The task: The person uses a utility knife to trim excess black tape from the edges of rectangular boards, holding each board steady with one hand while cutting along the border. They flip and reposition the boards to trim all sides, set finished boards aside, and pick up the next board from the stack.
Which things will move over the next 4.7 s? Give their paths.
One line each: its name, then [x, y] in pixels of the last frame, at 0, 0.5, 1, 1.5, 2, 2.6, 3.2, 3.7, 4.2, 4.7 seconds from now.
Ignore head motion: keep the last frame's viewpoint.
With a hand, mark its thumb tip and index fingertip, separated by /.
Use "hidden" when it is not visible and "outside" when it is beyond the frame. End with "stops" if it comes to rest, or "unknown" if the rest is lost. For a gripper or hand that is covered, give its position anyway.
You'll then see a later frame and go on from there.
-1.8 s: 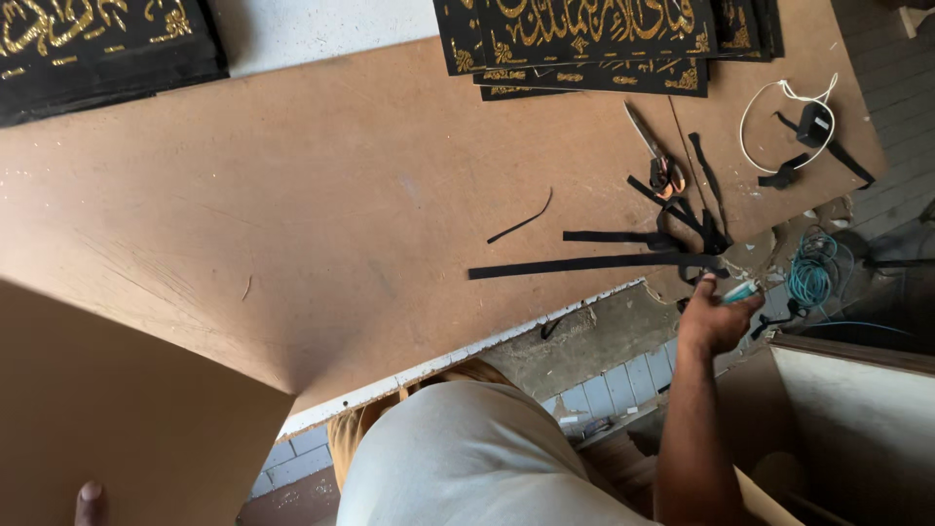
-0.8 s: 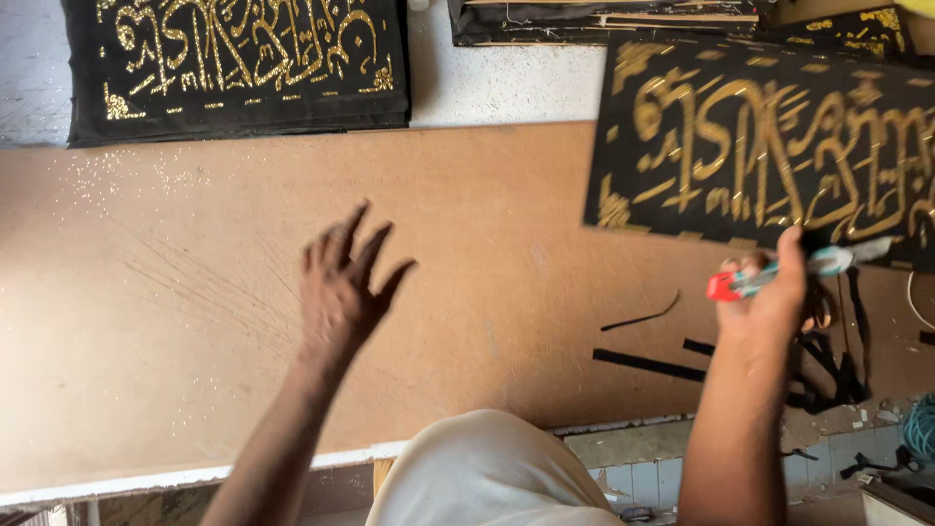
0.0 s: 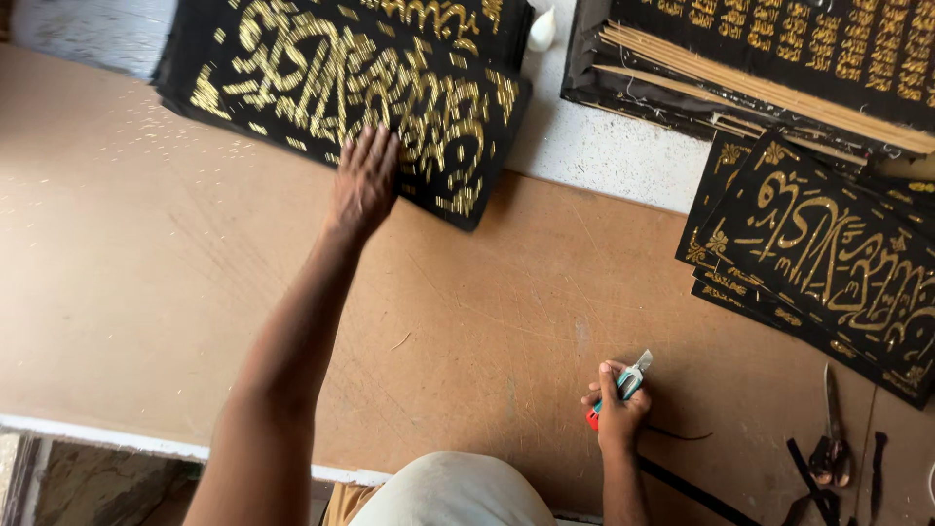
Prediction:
teal and red utility knife: [624, 387] [619, 368] [617, 385] [456, 368] [418, 296] [420, 296] [451, 393] [489, 447] [493, 454] [530, 441]
black and gold calligraphy board: [343, 95] [206, 433] [234, 431] [235, 402] [239, 398] [238, 399] [232, 399] [241, 399] [362, 371] [343, 331]
thin black tape strip: hidden hidden hidden hidden hidden hidden [417, 312] [428, 329] [422, 315] hidden
left hand: [397, 164]/[396, 127] [42, 475]/[54, 471] [317, 334]/[260, 291] [383, 377]/[373, 285] [384, 349]/[379, 283] [383, 371]/[377, 286] [385, 379]/[378, 286] [372, 366]/[341, 289] [328, 315]/[295, 296] [325, 339]/[307, 337]
right hand: [605, 368]/[606, 366] [600, 353]/[602, 353] [598, 368]/[606, 361] [447, 363]/[460, 331] [410, 298]/[415, 271] [412, 297]/[412, 268] [443, 393]/[444, 361] [477, 452]/[490, 424] [482, 457]/[495, 427] [517, 442]/[527, 408]

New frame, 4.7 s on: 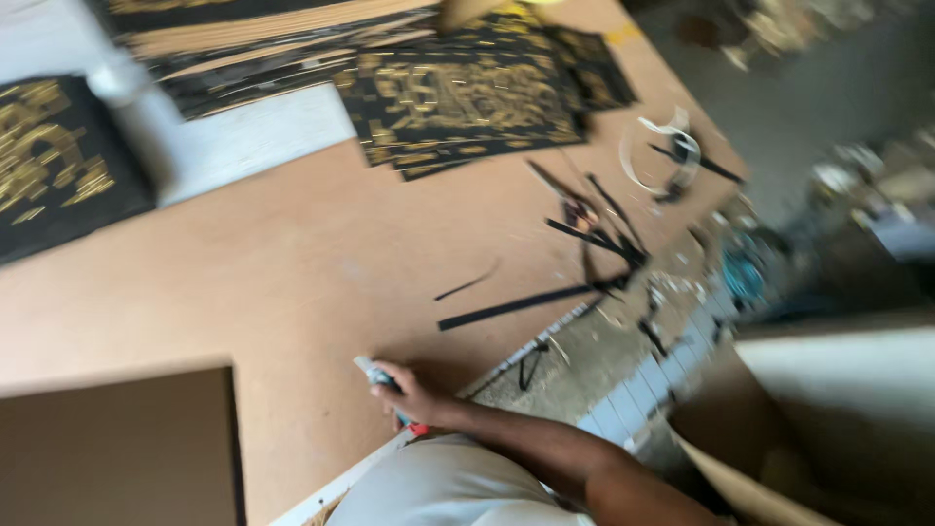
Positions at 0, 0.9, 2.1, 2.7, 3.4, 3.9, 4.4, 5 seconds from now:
teal and red utility knife: [386, 386] [326, 390] outside [254, 452] [389, 446] [359, 409] [631, 267] [225, 391]
black and gold calligraphy board: [117, 453] outside outside outside outside outside outside outside
long black tape strip: hidden hidden hidden hidden hidden [209, 422] [500, 262] [500, 262]
left hand: [103, 477]/[85, 494] [206, 503]/[86, 492] [147, 519]/[87, 479] [210, 503]/[81, 480] [191, 520]/outside outside outside [188, 484]/[113, 445]
right hand: [372, 395]/[365, 367] [314, 395]/[304, 384] outside [248, 459]/[220, 447] [381, 455]/[353, 437] [363, 407]/[369, 402] [608, 250]/[627, 249] [231, 403]/[219, 371]

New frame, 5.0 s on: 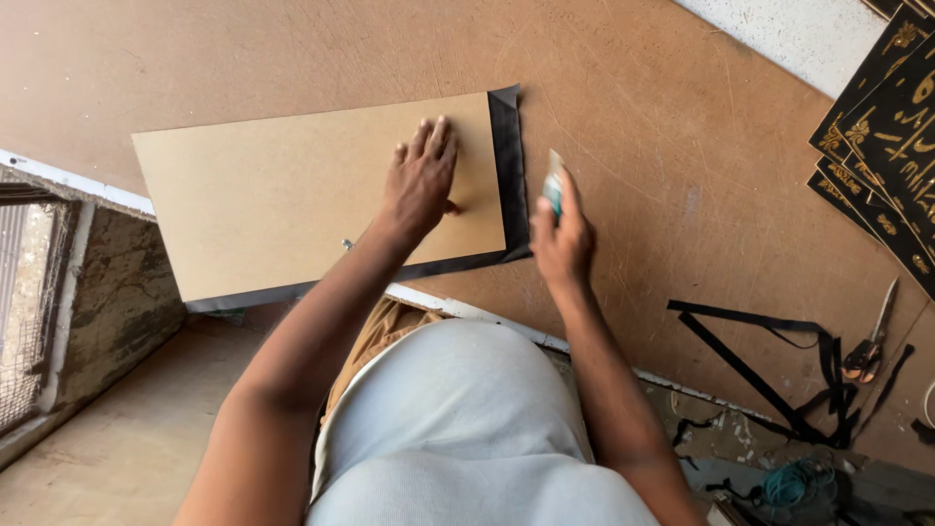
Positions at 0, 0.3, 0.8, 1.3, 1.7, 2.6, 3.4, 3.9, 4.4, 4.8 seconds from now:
teal and red utility knife: [552, 193] [500, 126] [500, 135] [518, 283] [528, 310] [675, 291] [717, 308] [627, 229] [384, 35] [365, 11]
black and gold calligraphy board: [329, 197] [327, 200] [328, 202] [324, 200] [328, 198] [380, 306] [369, 163] [368, 189] [368, 182] [369, 171]
short wide black tape strip: hidden hidden hidden [513, 172] [513, 172] [729, 272] [723, 267] stops
left hand: [455, 216]/[454, 137] [453, 216]/[463, 116] [453, 218]/[465, 120] [453, 219]/[464, 118] [455, 223]/[460, 117] [354, 261]/[330, 244] [292, 208]/[306, 215] [408, 191]/[356, 121] [400, 173]/[355, 88] [356, 162]/[365, 90]
right hand: [548, 207]/[565, 174] [493, 125]/[502, 85] [493, 137]/[501, 103] [510, 277]/[514, 248] [521, 305]/[530, 279] [666, 281]/[670, 271] [686, 305]/[690, 293] [619, 228]/[620, 218] [377, 39]/outside [349, 9]/outside

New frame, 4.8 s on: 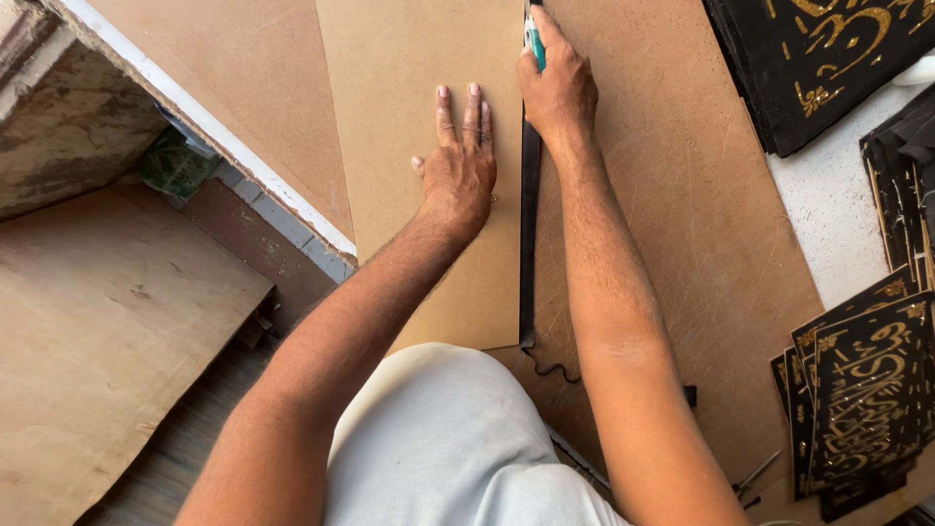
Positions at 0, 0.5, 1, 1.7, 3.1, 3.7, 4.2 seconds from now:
teal and red utility knife: [536, 47] [533, 113] [528, 331] [546, 385] outside [666, 412] [603, 361]
black and gold calligraphy board: [431, 168] [428, 182] [436, 207] [422, 188] outside [815, 351] [815, 351]
long black tape strip: hidden hidden [526, 202] [523, 223] [613, 450] stops
left hand: [436, 168]/[482, 106] [471, 211]/[481, 102] [467, 223]/[480, 100] [399, 270]/[357, 255] outside [594, 413]/[621, 372] [684, 135]/[739, 75]
right hand: [523, 36]/outside [523, 107]/[533, 61] [524, 325]/[530, 297] [546, 387]/[556, 390] outside [663, 399]/[653, 397] [614, 349]/[612, 367]

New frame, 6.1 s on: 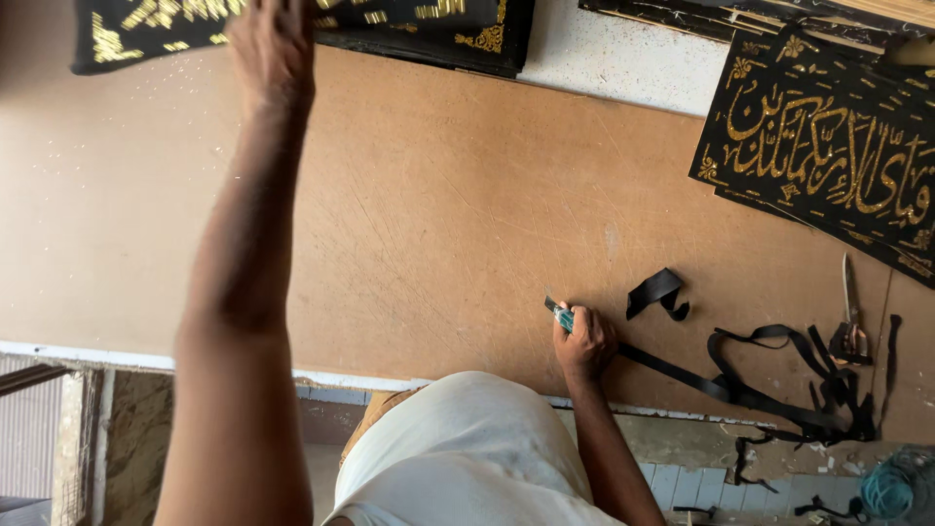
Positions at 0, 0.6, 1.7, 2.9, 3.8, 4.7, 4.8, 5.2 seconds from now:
teal and red utility knife: [562, 317] [563, 317] [510, 299] [484, 262] [526, 340] [595, 318] stops
black and gold calligraphy board: [270, 18] [239, 288] [325, 330] [313, 325] [329, 328] [201, 296] [137, 288] [257, 326]
short black tape strip: hidden hidden hidden hidden [480, 255] [302, 252] [278, 251] [171, 249]
left hand: outside [263, 231]/[202, 224] [447, 314]/[428, 219] [450, 314]/[433, 222] [366, 271]/[314, 241] [132, 307]/[112, 320] [114, 306]/[98, 327] [287, 339]/[234, 347]
right hand: [564, 303]/[575, 317] [563, 305]/[574, 315] [506, 300]/[512, 272] [481, 264]/[479, 237] [537, 334]/[546, 309] [594, 306]/[601, 293] [593, 305]/[600, 292] [582, 304]/[592, 290]

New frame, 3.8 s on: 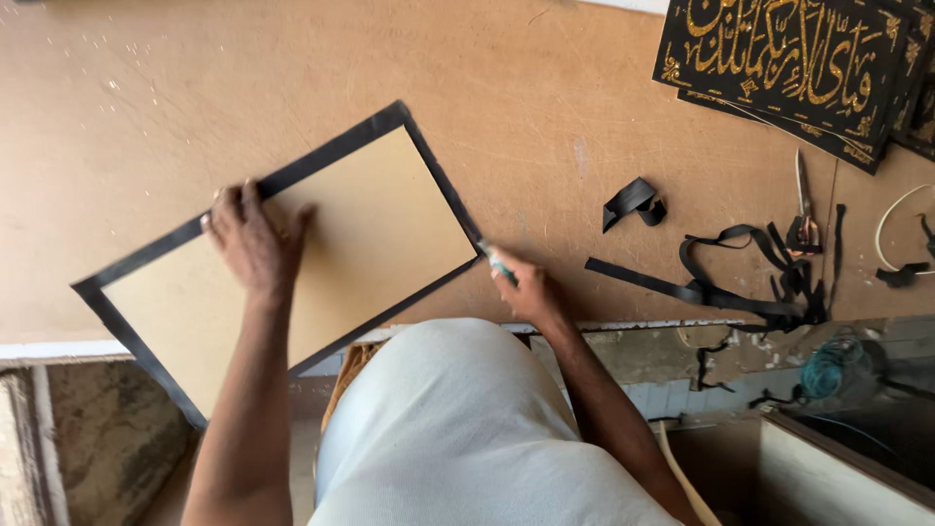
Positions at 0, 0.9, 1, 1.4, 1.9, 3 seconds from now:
teal and red utility knife: [500, 266] [566, 237] [568, 235] [565, 236] [285, 161] [183, 95]
black and gold calligraphy board: [285, 263] [138, 185] [70, 179] [241, 255] [229, 251] [238, 238]
short black tape strip: [443, 178] [237, 186] [207, 187] [66, 192] [72, 176] [72, 176]
left hand: [318, 210]/[251, 182] [23, 256]/outside outside [239, 294]/[176, 309] [318, 258]/[234, 180] [278, 239]/[244, 174]
right hand: [511, 258]/[517, 232] [564, 224]/[569, 211] [563, 223]/[568, 210] [553, 223]/[561, 208] [279, 166]/[258, 129] [182, 97]/[154, 71]

